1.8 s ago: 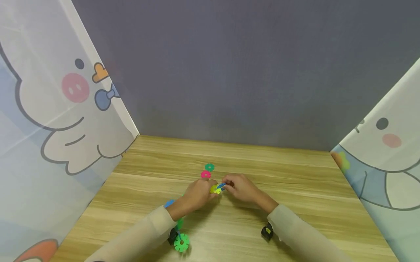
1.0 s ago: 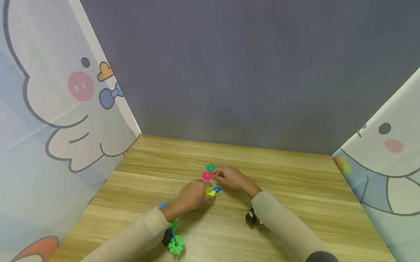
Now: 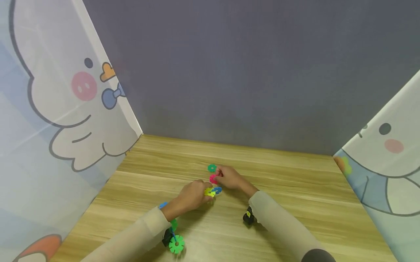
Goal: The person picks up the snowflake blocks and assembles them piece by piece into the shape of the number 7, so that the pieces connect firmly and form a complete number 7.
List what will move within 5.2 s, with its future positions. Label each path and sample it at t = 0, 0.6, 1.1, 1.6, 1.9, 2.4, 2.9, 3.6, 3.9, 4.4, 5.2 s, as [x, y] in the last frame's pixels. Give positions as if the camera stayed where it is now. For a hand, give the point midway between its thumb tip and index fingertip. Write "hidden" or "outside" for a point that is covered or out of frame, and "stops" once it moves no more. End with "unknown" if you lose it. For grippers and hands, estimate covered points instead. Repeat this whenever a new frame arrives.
pink snowflake block: [214, 178] [224, 182] [228, 185] [230, 187] [230, 187] [230, 184] [229, 190] stops
right hand: [215, 181] [223, 183] [226, 185] [229, 188] [230, 188] [229, 186] [227, 187] [218, 175] [215, 170] [211, 170] [219, 173]

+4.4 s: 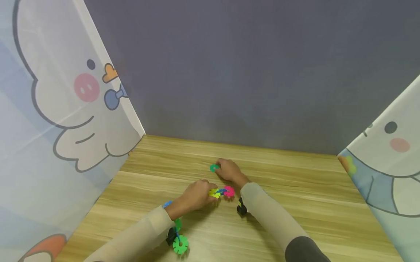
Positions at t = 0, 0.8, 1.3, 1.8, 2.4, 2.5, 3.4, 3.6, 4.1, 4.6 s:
dark green snowflake block: [215, 168] [218, 167] [219, 170] [226, 173] [236, 179] [237, 180] [240, 183] stops
right hand: [214, 170] [221, 173] [223, 174] [228, 176] [238, 183] [239, 184] [241, 189] stops

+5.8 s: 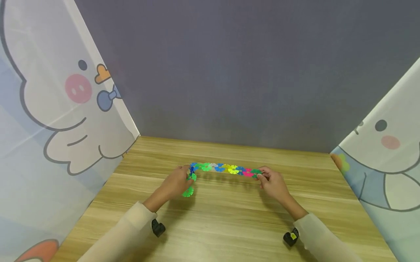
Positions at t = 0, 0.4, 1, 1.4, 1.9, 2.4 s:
multicolored snowflake block chain: [232, 170] [231, 170] [230, 185] [234, 197] [236, 202] [235, 206]
pink snowflake block: [247, 172] [247, 176] [238, 200] [231, 214] [235, 217] [234, 221]
dark green snowflake block: [257, 172] [256, 176] [243, 208] [233, 226] [235, 232] [235, 235]
left hand: [189, 176] [188, 169] [200, 158] [220, 160] [226, 165] [225, 167]
right hand: [257, 178] [256, 183] [243, 217] [229, 234] [233, 241] [234, 246]

